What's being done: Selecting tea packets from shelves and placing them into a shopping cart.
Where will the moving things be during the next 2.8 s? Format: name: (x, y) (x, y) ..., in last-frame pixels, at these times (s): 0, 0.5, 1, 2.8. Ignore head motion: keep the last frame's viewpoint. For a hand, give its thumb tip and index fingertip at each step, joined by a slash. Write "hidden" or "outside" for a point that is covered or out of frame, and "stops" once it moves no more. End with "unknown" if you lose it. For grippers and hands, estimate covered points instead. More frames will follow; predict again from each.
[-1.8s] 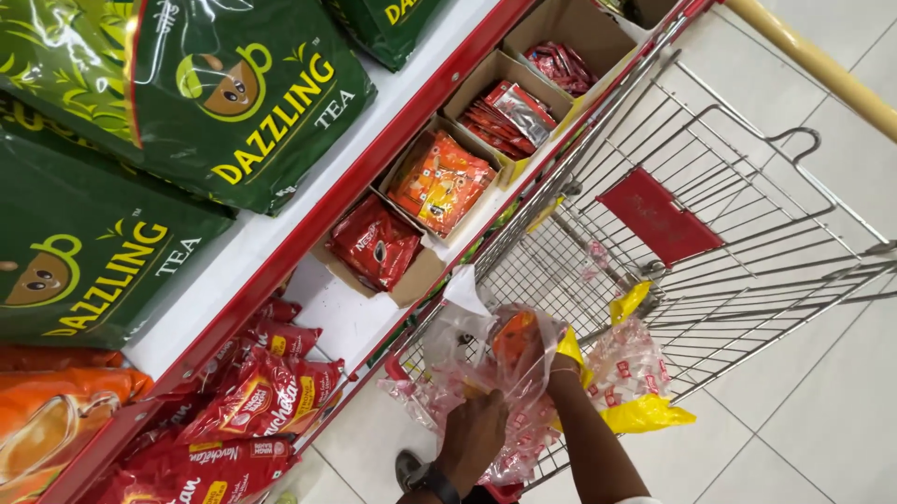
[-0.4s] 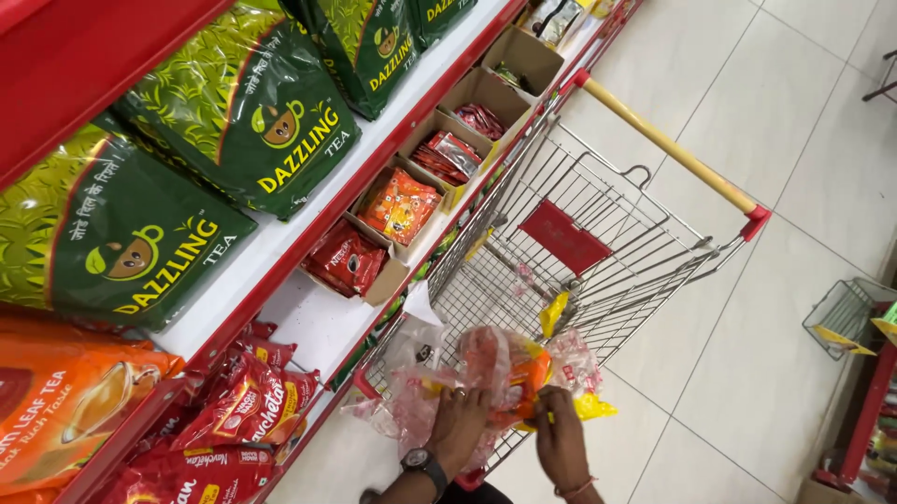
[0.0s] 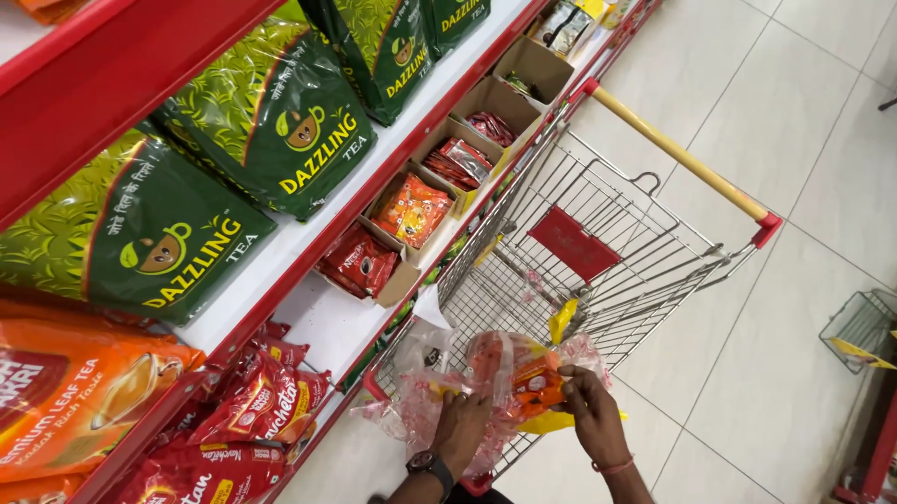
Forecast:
orange Wagh Bakri tea packet: (535, 385) (554, 376) (460, 426) outside
clear plastic bag with red print: (465, 389) (463, 399) (471, 447) (471, 447)
left hand: (482, 414)/(487, 404) (499, 440)/(480, 381) (455, 432)/(443, 402) outside
right hand: (572, 386)/(565, 387) (593, 364)/(581, 368) (522, 412)/(514, 396) outside

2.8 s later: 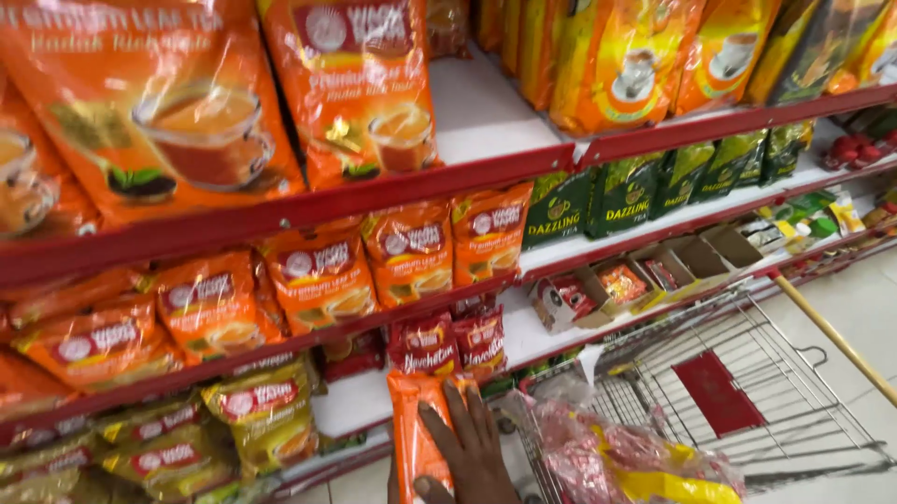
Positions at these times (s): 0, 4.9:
orange Wagh Bakri tea packet: (423, 437) (476, 419)
left hand: (397, 486)/(408, 414) (487, 459)/(470, 436)
right hand: (414, 479)/(427, 406) (535, 348)/(531, 341)

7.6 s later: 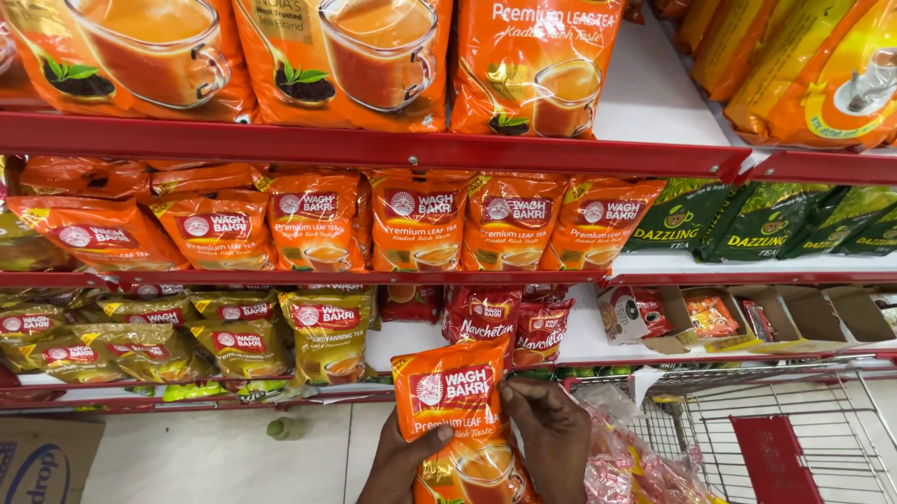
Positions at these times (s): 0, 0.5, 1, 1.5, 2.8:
orange Wagh Bakri tea packet: (460, 427) (462, 427) (470, 432) (482, 434) (481, 458)
left hand: (450, 429)/(445, 390) (454, 430)/(449, 391) (460, 432)/(454, 393) (471, 481)/(472, 394) (489, 498)/(498, 418)
right hand: (509, 394)/(509, 386) (506, 398)/(503, 389) (530, 398)/(528, 392) (545, 418)/(539, 411) (482, 437)/(478, 426)

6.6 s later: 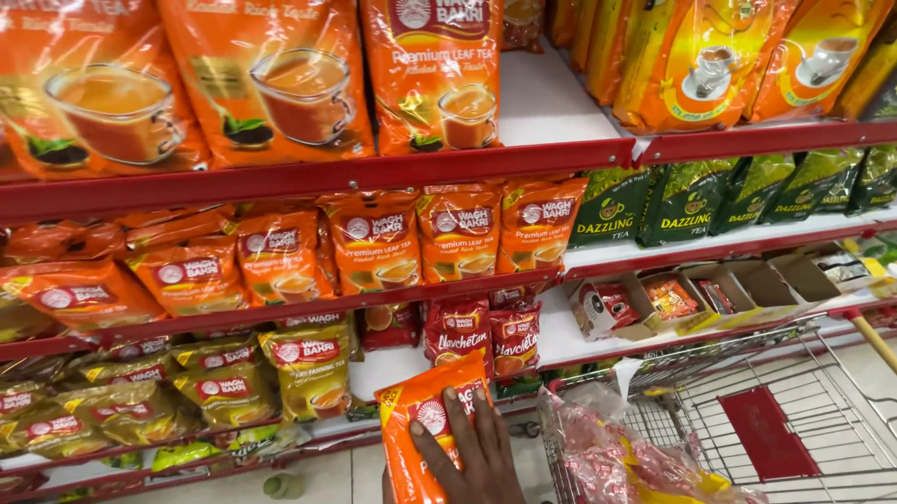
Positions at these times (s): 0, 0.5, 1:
orange Wagh Bakri tea packet: (432, 431) (430, 432) (487, 368)
right hand: (417, 475)/(417, 425) (415, 467)/(412, 429) (532, 395)/(559, 327)

